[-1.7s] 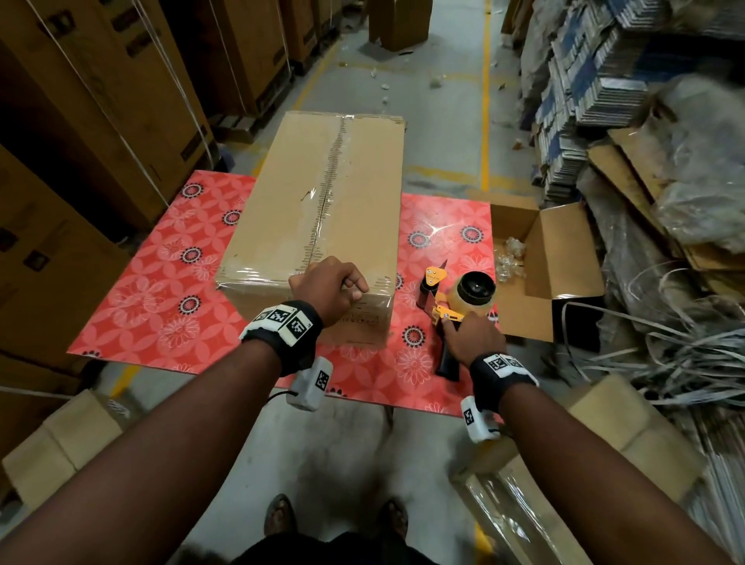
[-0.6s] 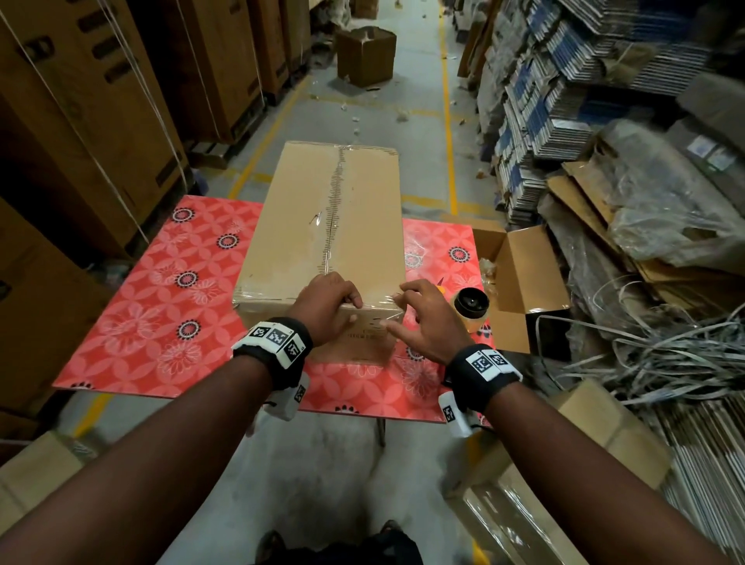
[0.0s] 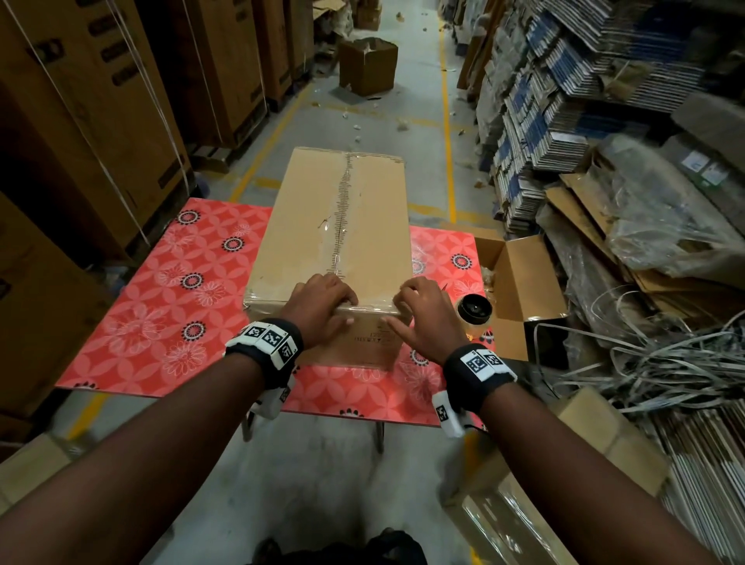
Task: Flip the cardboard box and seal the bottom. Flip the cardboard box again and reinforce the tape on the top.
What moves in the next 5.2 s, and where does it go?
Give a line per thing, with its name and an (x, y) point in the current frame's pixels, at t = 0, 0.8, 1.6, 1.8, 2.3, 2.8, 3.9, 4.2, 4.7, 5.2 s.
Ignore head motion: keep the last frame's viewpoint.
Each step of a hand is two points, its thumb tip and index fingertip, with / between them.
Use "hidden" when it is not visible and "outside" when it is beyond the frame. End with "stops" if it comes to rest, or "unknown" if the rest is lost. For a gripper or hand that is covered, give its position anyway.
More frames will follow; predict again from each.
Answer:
taped brown cardboard box: (338, 245) (333, 246) (324, 244) (324, 244) (329, 245) (333, 247) (334, 248) (337, 246) (302, 258) (300, 257)
left hand: (349, 317)/(353, 301) (275, 315)/(275, 293) (245, 312)/(224, 293) (248, 318)/(223, 292) (308, 372)/(289, 325) (279, 332)/(243, 302) (281, 325)/(277, 273) (286, 327)/(263, 269) (316, 377)/(291, 317) (272, 340)/(286, 282)
right hand: (388, 320)/(400, 308) (347, 320)/(354, 299) (315, 313)/(334, 300) (315, 313)/(334, 299) (319, 312)/(334, 300) (325, 320)/(336, 302) (374, 325)/(400, 288) (353, 319)/(388, 286) (378, 267)/(404, 248) (289, 344)/(319, 290)

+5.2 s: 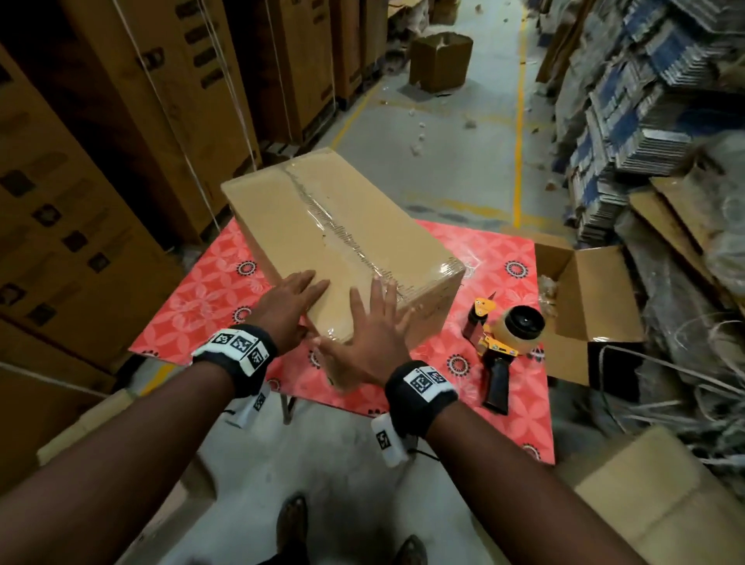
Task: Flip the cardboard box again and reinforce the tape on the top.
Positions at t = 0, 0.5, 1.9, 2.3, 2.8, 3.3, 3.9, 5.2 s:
taped brown cardboard box: (339, 253) (326, 229) (324, 226) (333, 230) (344, 227) (366, 234) (373, 233) (363, 237)
orange and black tape dispenser: (503, 340) (503, 340) (503, 340) (503, 340) (503, 340) (503, 340) (499, 337) (451, 247)
left hand: (306, 332)/(324, 277) (337, 294)/(352, 254) (260, 305)/(265, 281) (223, 246)/(248, 225) (280, 291)/(293, 261) (336, 312)/(345, 280) (342, 315)/(357, 272) (343, 290)/(350, 274)
right hand: (318, 338)/(354, 288) (373, 314)/(393, 264) (326, 290)/(328, 239) (251, 299)/(287, 258) (359, 319)/(363, 259) (403, 322)/(416, 271) (484, 369)/(507, 377) (425, 286)/(434, 301)

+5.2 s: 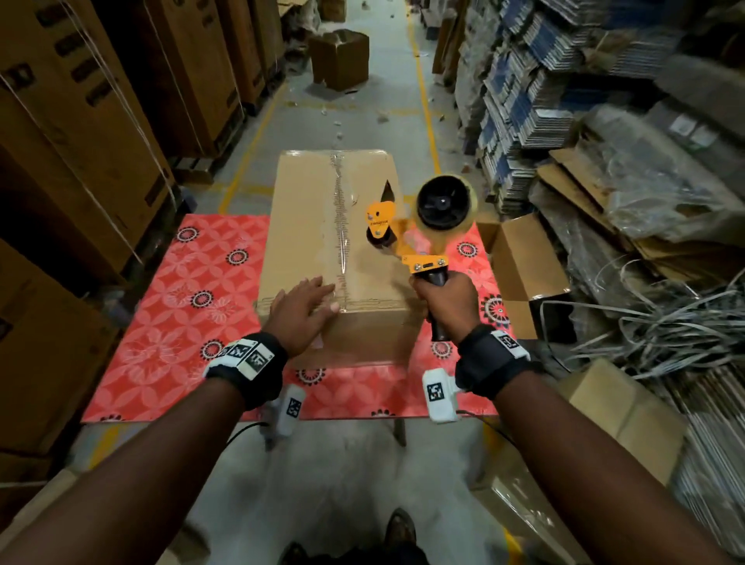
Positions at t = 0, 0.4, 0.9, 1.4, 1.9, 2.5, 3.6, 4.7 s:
orange and black tape dispenser: (423, 240) (323, 259) (286, 268) (299, 274) (310, 273) (310, 277) (359, 284) (456, 282)
left hand: (335, 302)/(333, 284) (266, 281)/(297, 295) (238, 300)/(262, 299) (235, 308)/(246, 315) (248, 303)/(260, 316) (258, 301)/(264, 301) (289, 304)/(299, 304) (374, 307)/(378, 307)
right hand: (411, 281)/(421, 294) (341, 300)/(358, 305) (314, 306)/(329, 300) (343, 306)/(346, 293) (354, 300)/(354, 284) (357, 303)/(364, 297) (401, 304)/(407, 296) (479, 308)/(490, 302)

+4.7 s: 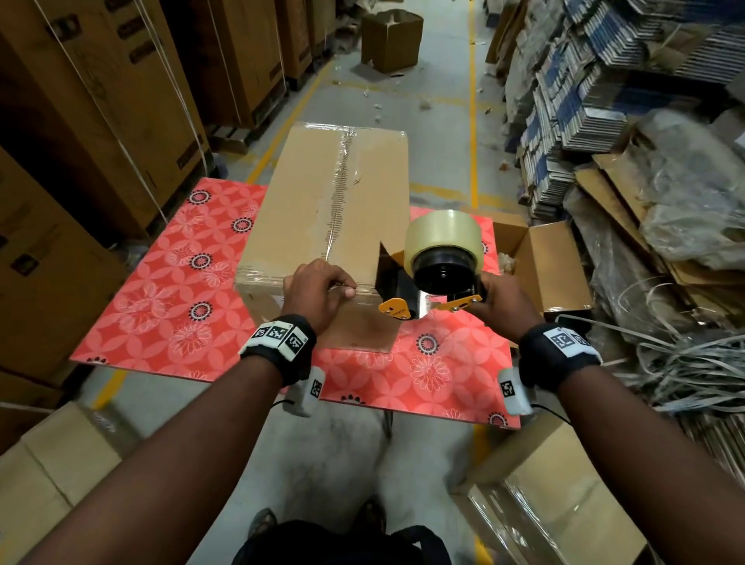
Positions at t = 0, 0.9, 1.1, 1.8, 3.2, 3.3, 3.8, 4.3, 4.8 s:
orange and black tape dispenser: (436, 275) (486, 299) (465, 300) (450, 303) (458, 320) (459, 320) (470, 312) stops
left hand: (350, 289)/(352, 290) (387, 294)/(380, 283) (387, 295)/(380, 283) (386, 293)/(382, 282) (385, 292)/(382, 280) (385, 292)/(382, 279) (380, 294)/(383, 280) stops
right hand: (463, 307)/(471, 301) (499, 339)/(503, 329) (489, 335)/(492, 326) (468, 340)/(470, 335) (443, 338)/(449, 355) (447, 338)/(457, 358) (412, 311)/(405, 275) (400, 313)/(403, 285) (396, 300)/(405, 289)

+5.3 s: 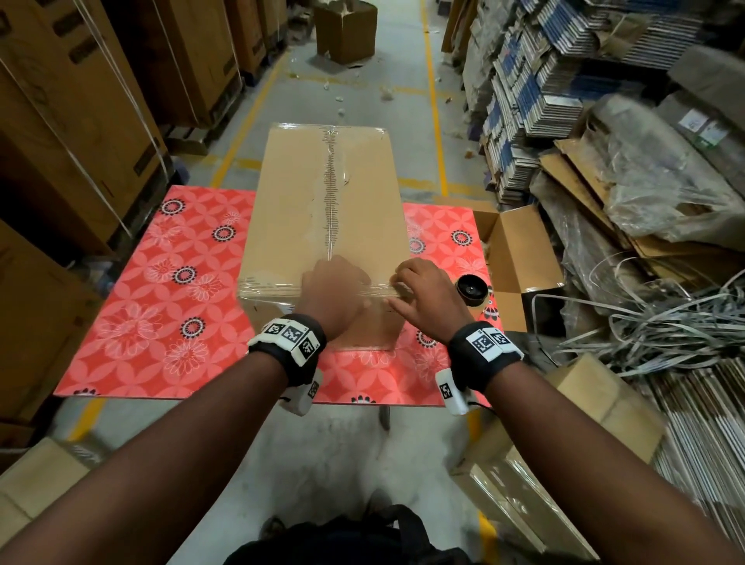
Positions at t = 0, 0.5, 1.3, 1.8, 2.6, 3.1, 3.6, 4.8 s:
left hand: (365, 301)/(367, 281) (310, 300)/(314, 282) (236, 304)/(237, 289) (243, 327)/(231, 305) (283, 350)/(254, 310) (275, 318)/(279, 274) (318, 322)/(319, 276) (296, 319)/(301, 274)
right hand: (389, 302)/(397, 288) (351, 303)/(367, 288) (317, 304)/(335, 283) (317, 304)/(335, 283) (320, 304)/(335, 282) (305, 339)/(301, 282) (351, 335)/(363, 281) (330, 326)/(342, 275)

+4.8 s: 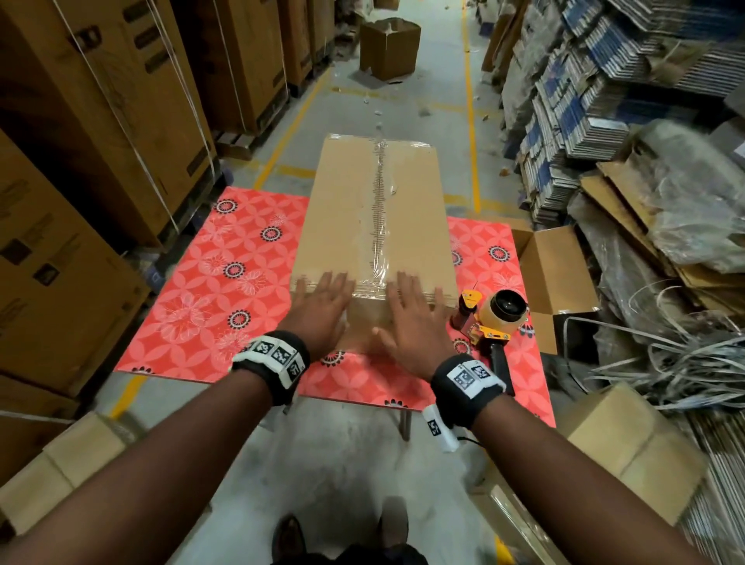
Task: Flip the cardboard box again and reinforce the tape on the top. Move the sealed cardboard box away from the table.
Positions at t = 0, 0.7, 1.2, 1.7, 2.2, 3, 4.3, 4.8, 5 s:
taped brown cardboard box: (376, 232) (384, 230) (383, 232) (376, 230) (377, 228) (423, 264) (731, 457) outside outside
left hand: (344, 318)/(352, 276) (377, 323)/(386, 287) (326, 264)/(310, 265) (316, 204)/(312, 198) (324, 193)/(316, 170) (363, 210)/(356, 192) (684, 340)/(675, 309) (715, 414)/(722, 371) (707, 420)/(720, 380)
right hand: (376, 327)/(390, 280) (423, 329)/(425, 282) (415, 264)/(432, 243) (419, 210)/(430, 185) (416, 201)/(429, 178) (485, 235)/(504, 202) outside outside outside

